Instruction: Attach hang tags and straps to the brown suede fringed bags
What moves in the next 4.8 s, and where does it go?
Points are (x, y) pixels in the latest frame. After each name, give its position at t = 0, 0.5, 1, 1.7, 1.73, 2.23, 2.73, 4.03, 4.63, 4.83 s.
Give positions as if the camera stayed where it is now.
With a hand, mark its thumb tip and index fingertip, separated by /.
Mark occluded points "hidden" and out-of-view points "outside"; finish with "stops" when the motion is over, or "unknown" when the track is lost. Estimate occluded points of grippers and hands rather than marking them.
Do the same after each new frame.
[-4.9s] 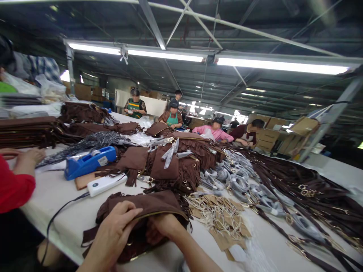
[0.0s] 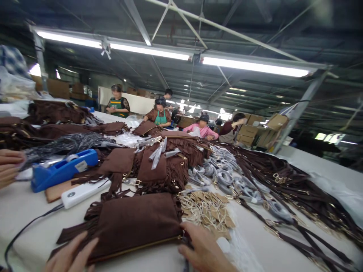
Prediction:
brown suede fringed bag: (135, 224) hidden hidden (137, 218) stops
kraft hang tag with string: hidden hidden hidden (208, 231) (207, 230) (227, 196) (230, 189) (224, 247) hidden hidden
plastic-wrapped wrist strap: (187, 261) (187, 246) (187, 249) (186, 253) (186, 254) (188, 255) (190, 256) (189, 268) outside outside
right hand: (187, 245)/(181, 229) (244, 223)/(240, 228) (218, 228)/(215, 227) (214, 243)/(210, 234) (214, 244)/(210, 234) (228, 197)/(228, 200) (230, 187)/(231, 191) (216, 214)/(212, 221) (196, 250)/(199, 261) (186, 250)/(190, 261)

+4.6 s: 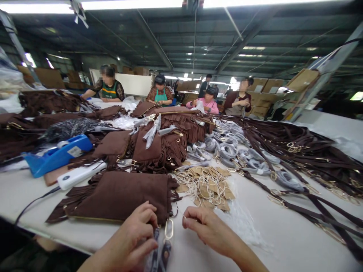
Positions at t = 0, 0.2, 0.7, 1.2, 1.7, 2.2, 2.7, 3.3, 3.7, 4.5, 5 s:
kraft hang tag with string: hidden hidden hidden (182, 261) (178, 263) hidden hidden hidden (192, 248) hidden hidden
plastic-wrapped wrist strap: (164, 253) (165, 254) (178, 261) (201, 251) (185, 264) (184, 254) (186, 254) (185, 253) (180, 252) (180, 252) (178, 255)
left hand: (158, 242)/(151, 253) (159, 266)/(163, 240) (141, 249)/(163, 231) (156, 236)/(174, 228) (156, 238)/(170, 230) (157, 235)/(169, 224) (160, 233)/(171, 232) (159, 231)/(170, 224) (160, 224)/(167, 218) (159, 224)/(165, 213) (164, 220)/(170, 225)
right hand: (185, 223)/(187, 233) (174, 224)/(178, 233) (169, 227)/(174, 234) (179, 217)/(185, 224) (175, 242)/(182, 257) (184, 250)/(185, 260) (185, 242)/(188, 253) (181, 233)/(186, 240) (183, 227)/(183, 236) (180, 225)/(178, 236) (181, 232)/(175, 238)

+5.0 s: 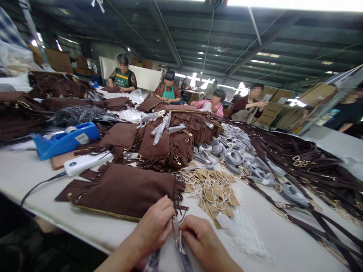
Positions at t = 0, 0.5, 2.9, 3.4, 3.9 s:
brown suede fringed bag: (128, 193) (129, 192) (128, 200) stops
kraft hang tag with string: hidden (205, 239) hidden (197, 256) hidden
plastic-wrapped wrist strap: (184, 255) (184, 248) (152, 271) outside outside
left hand: (170, 218)/(176, 224) (169, 217)/(178, 221) (152, 252)/(162, 242) (148, 250)/(144, 267) (152, 251)/(154, 257)
right hand: (185, 232)/(180, 238) (181, 211)/(178, 217) unknown

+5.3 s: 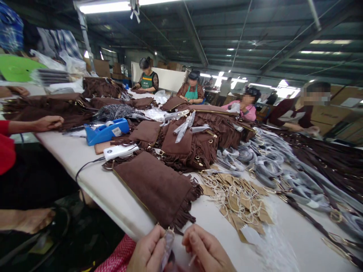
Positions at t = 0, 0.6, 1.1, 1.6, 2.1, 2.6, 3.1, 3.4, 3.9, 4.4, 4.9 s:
kraft hang tag with string: hidden (199, 249) hidden hidden hidden hidden hidden hidden hidden hidden (180, 223)
plastic-wrapped wrist strap: (166, 253) (168, 254) (167, 252) (166, 252) (165, 251) (165, 251) (164, 250) (162, 251) (153, 251) (148, 244) (147, 241)
right hand: (189, 233)/(180, 247) (186, 221)/(182, 225) (192, 228)/(189, 241) (187, 230)/(187, 242) (182, 229)/(183, 241) (182, 229)/(184, 241) (179, 227)/(184, 240) (180, 226)/(183, 236) (177, 222)/(172, 229) (174, 217)/(172, 222) (180, 230)/(174, 227)

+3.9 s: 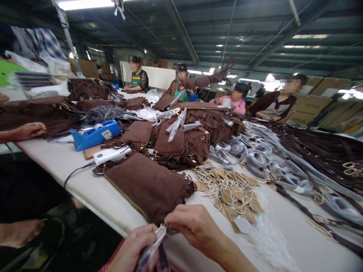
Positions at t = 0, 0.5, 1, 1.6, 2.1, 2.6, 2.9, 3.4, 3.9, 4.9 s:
brown suede fringed bag: (147, 187) (148, 184) (148, 182) (148, 183) (148, 183) (148, 183) (148, 183) (147, 180) stops
kraft hang tag with string: hidden hidden (175, 222) (175, 222) hidden hidden hidden (204, 233) (183, 238) (183, 238)
plastic-wrapped wrist strap: (149, 253) (143, 247) (142, 244) (141, 243) (142, 245) (149, 252) (152, 248) (157, 243) (162, 237) hidden
left hand: (161, 230)/(158, 247) (157, 225)/(154, 240) (160, 222)/(157, 235) (159, 223)/(157, 234) (159, 225)/(158, 235) (162, 225)/(157, 242) (161, 224)/(164, 233) (179, 219)/(183, 227) (173, 210)/(167, 219) (175, 206)/(172, 217)
right hand: (172, 221)/(167, 229) (169, 217)/(167, 222) (175, 229)/(169, 227) (170, 225)/(169, 219) (167, 222)/(168, 215) (180, 245)/(175, 222) (181, 237)/(177, 214) (183, 221)/(186, 207) (191, 209)/(185, 209) (182, 208)/(182, 218)

